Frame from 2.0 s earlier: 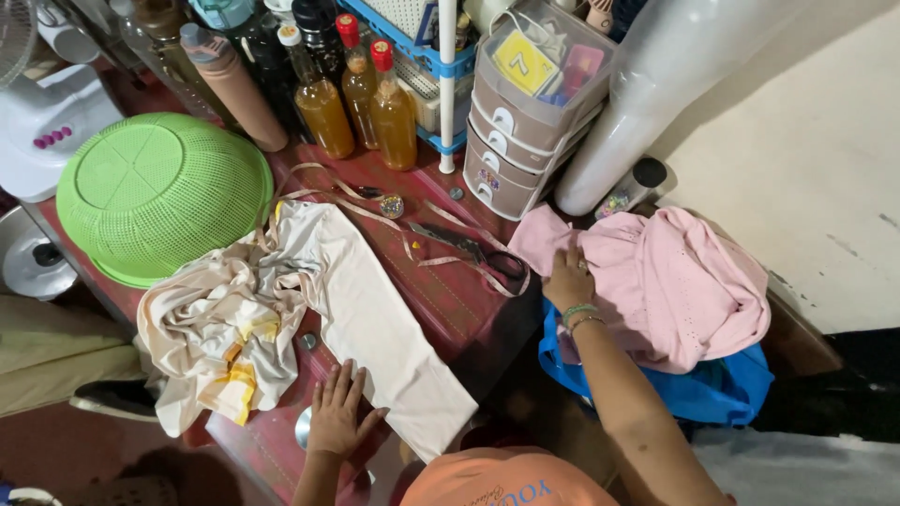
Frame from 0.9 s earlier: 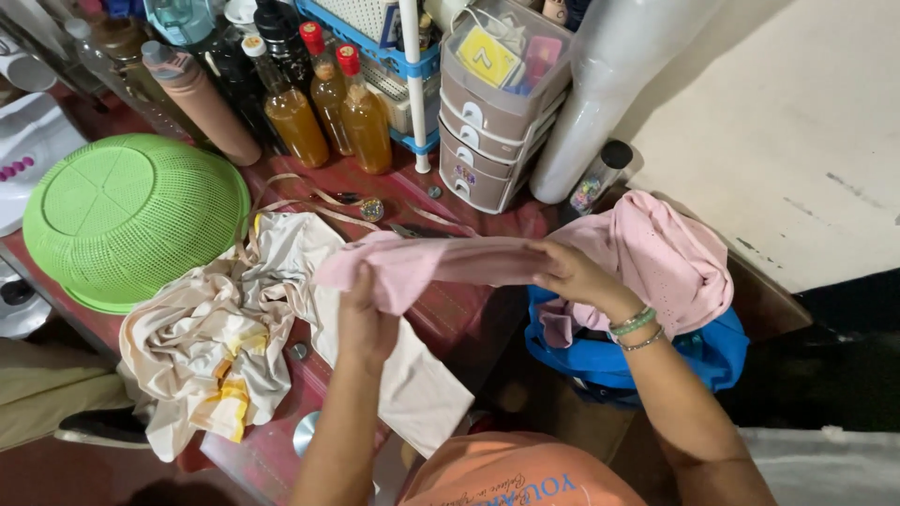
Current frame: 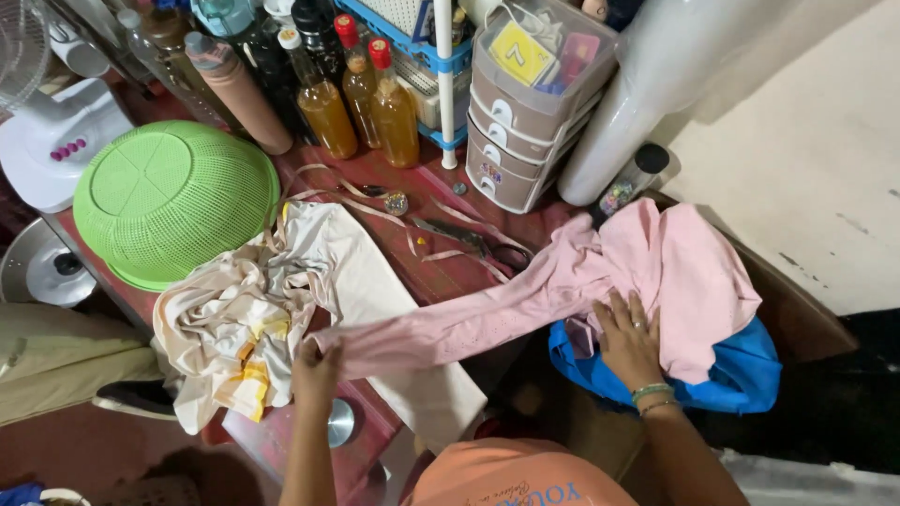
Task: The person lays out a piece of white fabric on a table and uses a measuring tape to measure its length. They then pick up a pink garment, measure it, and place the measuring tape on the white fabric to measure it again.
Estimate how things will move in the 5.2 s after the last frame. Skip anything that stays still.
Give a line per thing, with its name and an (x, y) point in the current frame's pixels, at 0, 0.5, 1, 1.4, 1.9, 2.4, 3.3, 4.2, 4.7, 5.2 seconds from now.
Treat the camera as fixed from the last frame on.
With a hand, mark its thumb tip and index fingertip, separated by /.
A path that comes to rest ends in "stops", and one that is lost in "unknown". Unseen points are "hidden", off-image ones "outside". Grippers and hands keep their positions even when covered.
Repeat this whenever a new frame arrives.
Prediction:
pink long-sleeved garment: (626, 281) (627, 273) (623, 276) (621, 277) (614, 270) (603, 287) (535, 273) stops
measuring tape: (387, 218) (387, 218) (387, 218) (387, 218) (387, 218) (387, 218) (387, 218) (387, 218) (391, 216) (425, 268)
black-handled scissors: (474, 242) (474, 242) (474, 242) (474, 242) (474, 242) (474, 242) (427, 240) (443, 191) stops
left hand: (339, 339)/(333, 347) (365, 403)/(344, 390) (339, 427)/(285, 386) (335, 457)/(308, 413) (347, 467)/(316, 414) (392, 418)/(353, 397) (404, 415)/(357, 390) (420, 408)/(368, 381) (416, 410)/(368, 385) (409, 412)/(368, 388)
right hand: (604, 333)/(593, 299) (606, 292)/(605, 290) (561, 271)/(556, 253) (561, 268)/(558, 259) (557, 237)/(562, 227) (468, 276)/(477, 262) (469, 250)/(469, 227) (375, 210)/(369, 200) (380, 195)/(344, 177) (496, 259)/(483, 241)

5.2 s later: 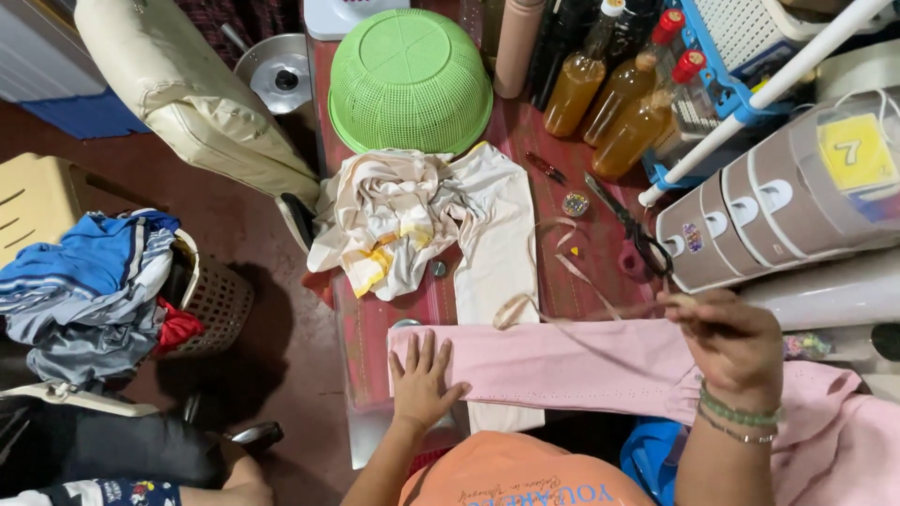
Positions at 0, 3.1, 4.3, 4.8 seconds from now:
measuring tape: (584, 281) (510, 346) (525, 341) (520, 338)
left hand: (469, 381)/(448, 336) (351, 353)/(350, 323) (391, 342)/(379, 340) (382, 341)/(381, 335)
right hand: (690, 328)/(696, 306) (700, 326)/(693, 321) (706, 325)/(706, 328) (704, 326)/(701, 333)

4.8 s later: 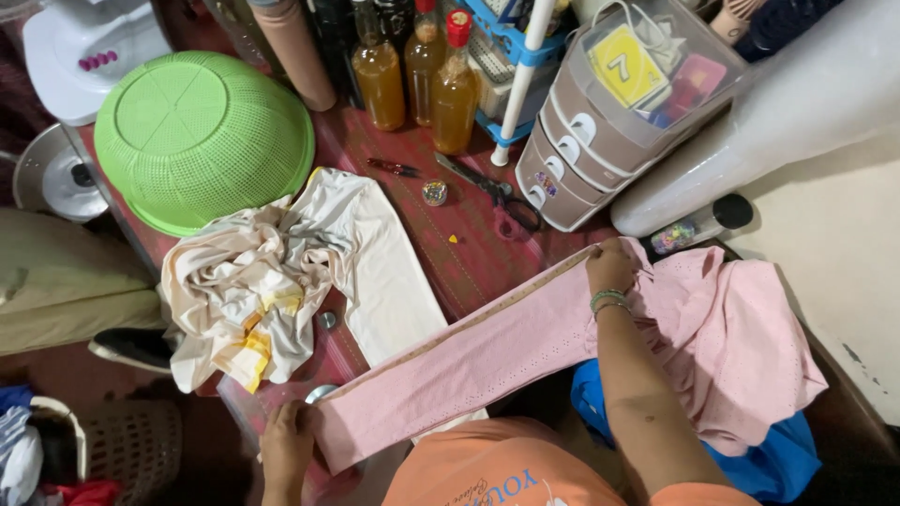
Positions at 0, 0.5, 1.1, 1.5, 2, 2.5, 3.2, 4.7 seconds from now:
right hand: (599, 248)/(600, 253) (601, 249)/(597, 250) (600, 255)/(595, 249) (587, 255)/(594, 253) (584, 259)/(595, 255) stops

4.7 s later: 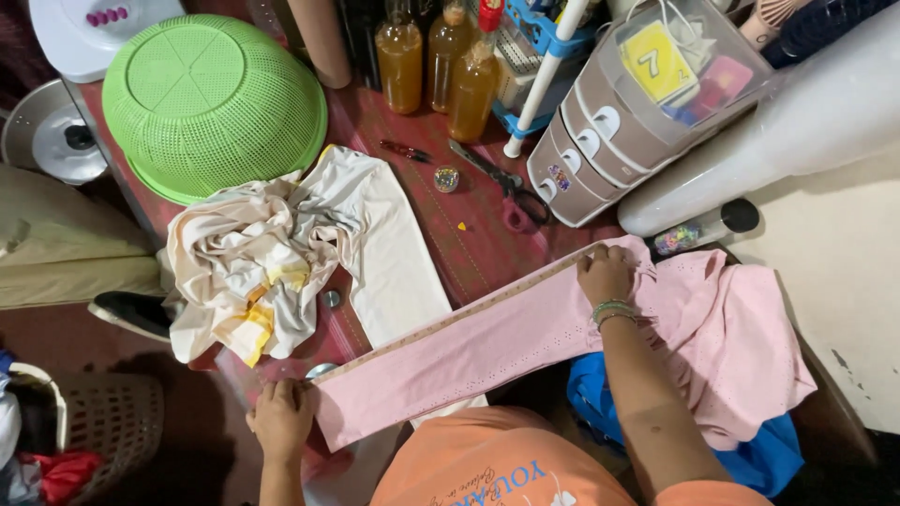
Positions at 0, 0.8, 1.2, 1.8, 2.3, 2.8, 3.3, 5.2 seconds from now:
pink long-sleeved garment: (664, 320) (664, 320) (664, 320) (664, 320) (664, 320) (664, 320) (654, 307) (703, 317)
measuring tape: (450, 319) (455, 317) (454, 318) (456, 315) (457, 318) (457, 318) (455, 316) (461, 302)
right hand: (584, 256)/(598, 249) (585, 259)/(600, 251) (586, 259)/(602, 247) (588, 260)/(603, 248) (586, 260)/(602, 246) (586, 261)/(603, 243) (586, 261)/(604, 242) (785, 292)/(810, 288)

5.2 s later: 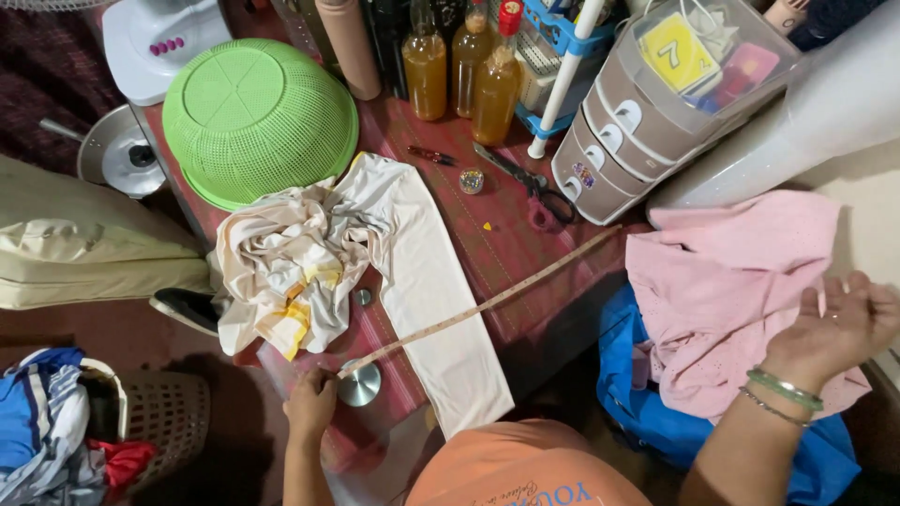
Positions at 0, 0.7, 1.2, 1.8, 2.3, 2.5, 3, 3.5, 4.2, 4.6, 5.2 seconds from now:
measuring tape: (485, 305) (479, 309) (466, 317) (463, 325) (472, 356) (480, 355) (431, 403) (437, 396) (430, 333) (462, 319) (447, 305)
left hand: (329, 378)/(337, 380) (365, 392)/(369, 390) (408, 405)/(409, 404) (435, 429)/(430, 423) (441, 434)/(448, 450) (457, 433)/(456, 429) (412, 383)/(409, 378) (342, 332)/(339, 325) (377, 246)/(383, 241) (432, 276)/(432, 271) (428, 245)/(418, 221)
right hand: (824, 290)/(851, 286) (465, 389)/(458, 388) (412, 411)/(405, 399) (436, 421)/(439, 420) (459, 457)/(458, 456) (472, 477)/(465, 472) (523, 483)/(524, 481) (537, 478)/(539, 476) (492, 464)/(494, 463) (499, 444)/(499, 440) (509, 441)/(508, 442)

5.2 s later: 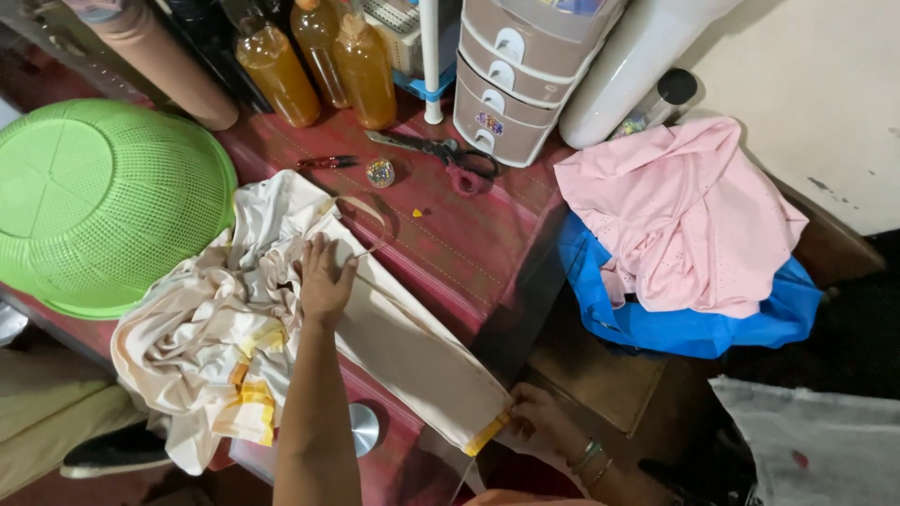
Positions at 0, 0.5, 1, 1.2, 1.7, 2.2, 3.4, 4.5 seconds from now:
measuring tape: (401, 309) (400, 319) (384, 317) (396, 320) (412, 325) (391, 319) (394, 303) (393, 307)
white garment with yellow trim: (288, 316) (271, 312) (266, 311) (275, 314) (288, 290) (300, 296) (292, 292) (275, 300)
left hand: (355, 259)/(336, 238) (351, 274)/(328, 246) (347, 272)/(325, 242) (325, 243)/(316, 218) (289, 197)/(293, 178) (323, 190)/(323, 192) (308, 188)/(306, 181) (305, 187)/(287, 167)
right hand: (512, 409)/(511, 411) (500, 408)/(503, 402) (484, 435)/(483, 430) (487, 448)/(489, 443) (494, 456)/(498, 455) (487, 443)/(498, 450) (507, 452)/(511, 448) (502, 454)/(508, 451)

